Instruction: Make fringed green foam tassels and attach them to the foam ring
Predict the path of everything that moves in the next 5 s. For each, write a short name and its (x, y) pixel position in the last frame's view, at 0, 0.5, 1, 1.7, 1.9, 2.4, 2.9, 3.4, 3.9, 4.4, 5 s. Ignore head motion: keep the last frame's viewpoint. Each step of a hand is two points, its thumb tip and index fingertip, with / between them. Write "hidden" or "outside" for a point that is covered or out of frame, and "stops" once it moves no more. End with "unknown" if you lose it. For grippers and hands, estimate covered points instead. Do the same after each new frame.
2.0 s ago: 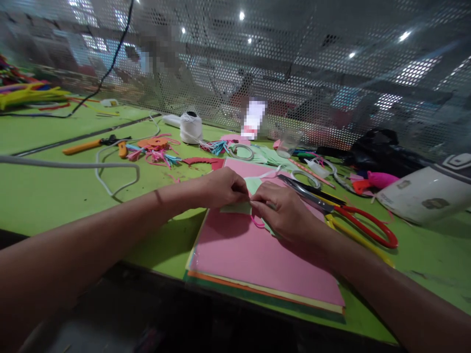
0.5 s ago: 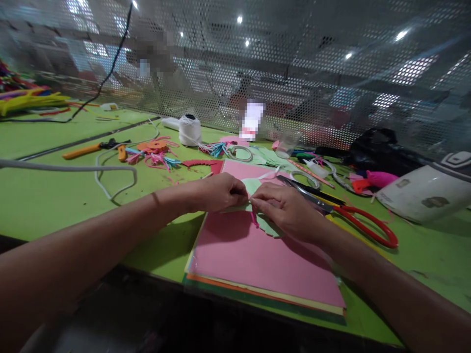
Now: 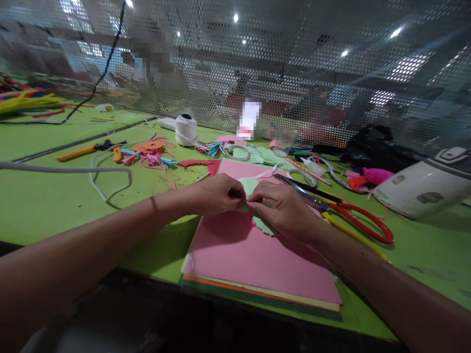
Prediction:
bright pink ribbon: (253, 223) (251, 220) (251, 219) hidden hidden hidden (251, 214) (251, 219) (250, 218) (249, 216) (248, 214)
left hand: (243, 205)/(240, 207) (244, 202)/(237, 208) (246, 204)/(240, 208) (243, 200)/(244, 201) (245, 200)/(244, 201) (247, 199)/(240, 206) (251, 199)/(238, 207) (245, 202)/(238, 207) stops

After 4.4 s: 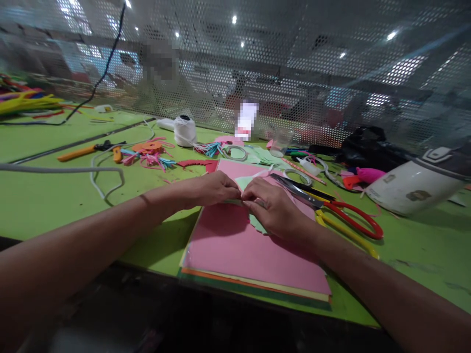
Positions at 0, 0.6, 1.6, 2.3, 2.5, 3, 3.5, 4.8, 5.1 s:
bright pink ribbon: (245, 213) (244, 211) (243, 205) (244, 212) (243, 212) (243, 212) (244, 212) (238, 228) (244, 232)
left hand: (241, 196)/(230, 205) (242, 198)/(233, 205) (237, 195)/(236, 202) (236, 198)/(234, 205) (235, 198)/(234, 206) (247, 197)/(236, 204) (243, 195)/(238, 205) (242, 196)/(236, 202) (243, 189)/(236, 197)
right hand: (247, 201)/(245, 206) (243, 200)/(244, 206) (245, 197)/(246, 203) (245, 197)/(245, 204) (245, 198)/(245, 204) (243, 198)/(243, 202) (243, 198)/(244, 206) (244, 228)/(253, 242) (256, 236)/(267, 252)

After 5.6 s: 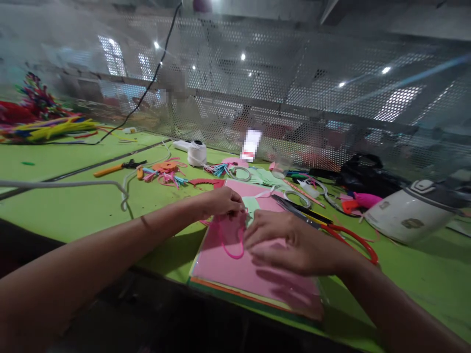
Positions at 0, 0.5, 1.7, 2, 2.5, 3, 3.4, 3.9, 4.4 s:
green scalloped foam ring: (251, 224) (263, 226) hidden hidden (261, 217) (267, 217) (260, 223) hidden hidden
bright pink ribbon: (233, 256) (233, 255) (242, 247) (241, 247) (242, 247) (243, 247) (245, 248) (244, 250) (248, 248)
green foam tassel strip: (244, 213) (245, 214) (247, 218) (248, 216) (250, 215) (251, 213) (253, 216) (252, 217) (251, 220)
left hand: (247, 210)/(241, 216) (253, 211)/(249, 216) (263, 211)/(253, 220) (263, 209)/(251, 219) (260, 211)/(251, 220) (262, 210)/(253, 219) (257, 214)/(249, 219) (254, 216)/(249, 222) (254, 218)/(248, 224)
right hand: (254, 251)/(247, 258) (266, 232)/(258, 220) (259, 214)/(256, 217) (259, 214)/(255, 217) (258, 215)/(257, 219) (262, 214)/(256, 212) (260, 217)/(258, 227) (259, 219)/(258, 229) (259, 221)/(260, 231)

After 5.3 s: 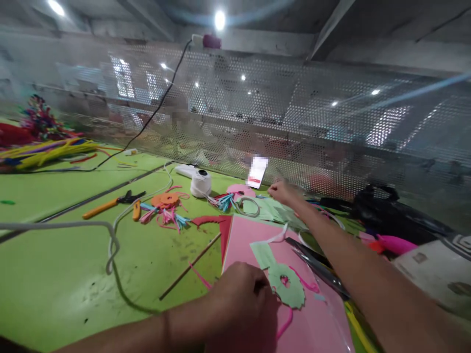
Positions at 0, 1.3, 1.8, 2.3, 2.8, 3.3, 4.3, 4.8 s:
green scalloped foam ring: (286, 284) (286, 284) (286, 284) (286, 284) (284, 287) (283, 286) (280, 289) (289, 295)
bright pink ribbon: hidden (281, 330) (279, 331) (280, 331) (279, 341) (277, 352) outside outside
light blue ribbon piece: hidden (272, 176) (275, 190) (282, 206) (279, 254) (292, 257) (318, 278) (325, 275)
right hand: (264, 192)/(265, 190) (270, 172)/(268, 171) (267, 180)/(264, 181) (284, 203)/(287, 207) (279, 266)/(283, 270) (284, 254)/(287, 261) (301, 270)/(285, 262) (315, 278)/(294, 272)

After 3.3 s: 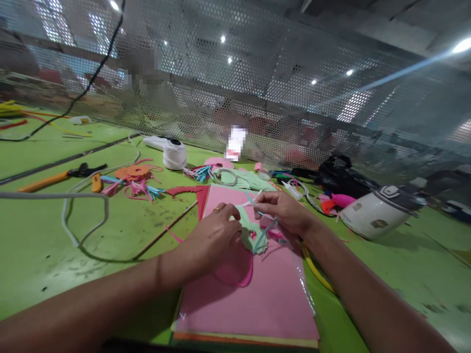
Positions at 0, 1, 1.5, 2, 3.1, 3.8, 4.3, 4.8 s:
green scalloped foam ring: (253, 236) (251, 240) (258, 244) (258, 244) (260, 246) (261, 244) (259, 243) (255, 243)
bright pink ribbon: (245, 282) (238, 289) (243, 290) hidden (241, 291) (240, 289) stops
light blue ribbon piece: (261, 212) (281, 224) (286, 221) (265, 161) (261, 209) (269, 214) (275, 219) (268, 231)
right hand: (254, 210)/(257, 216) (268, 220)/(255, 217) (278, 223)/(262, 223) (251, 147)/(248, 149) (248, 213)/(248, 217) (260, 213)/(262, 213) (262, 218)/(262, 220) (256, 228)/(255, 230)

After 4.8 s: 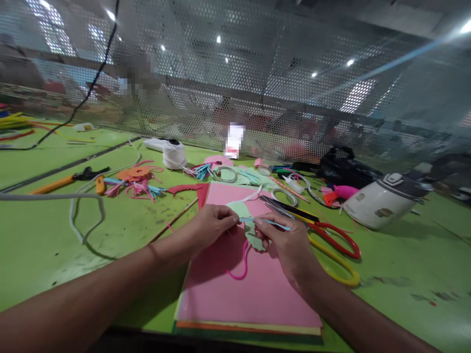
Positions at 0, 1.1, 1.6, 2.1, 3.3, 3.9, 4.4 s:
green scalloped foam ring: (255, 235) (254, 235) (253, 234) (251, 234) (255, 229) stops
bright pink ribbon: (239, 277) (241, 280) (242, 279) (242, 278) (242, 280) (246, 285) (240, 284)
green foam tassel strip: (239, 223) (241, 229) (242, 228) (241, 228) (241, 231) stops
light blue ribbon piece: (266, 223) (268, 227) (267, 227) (266, 229) (260, 234) (271, 256) (262, 253)
left hand: (243, 218)/(238, 229) (246, 224)/(242, 233) (244, 224)/(242, 233) (244, 223)/(242, 233) (244, 224)/(239, 235) (247, 229)/(246, 238) (247, 225)/(245, 239)
right hand: (254, 219)/(254, 222) (260, 223)/(261, 238) (261, 224)/(259, 238) (257, 226)/(255, 238) (251, 246)/(248, 246) (246, 240)/(256, 257) (247, 227)/(246, 243)

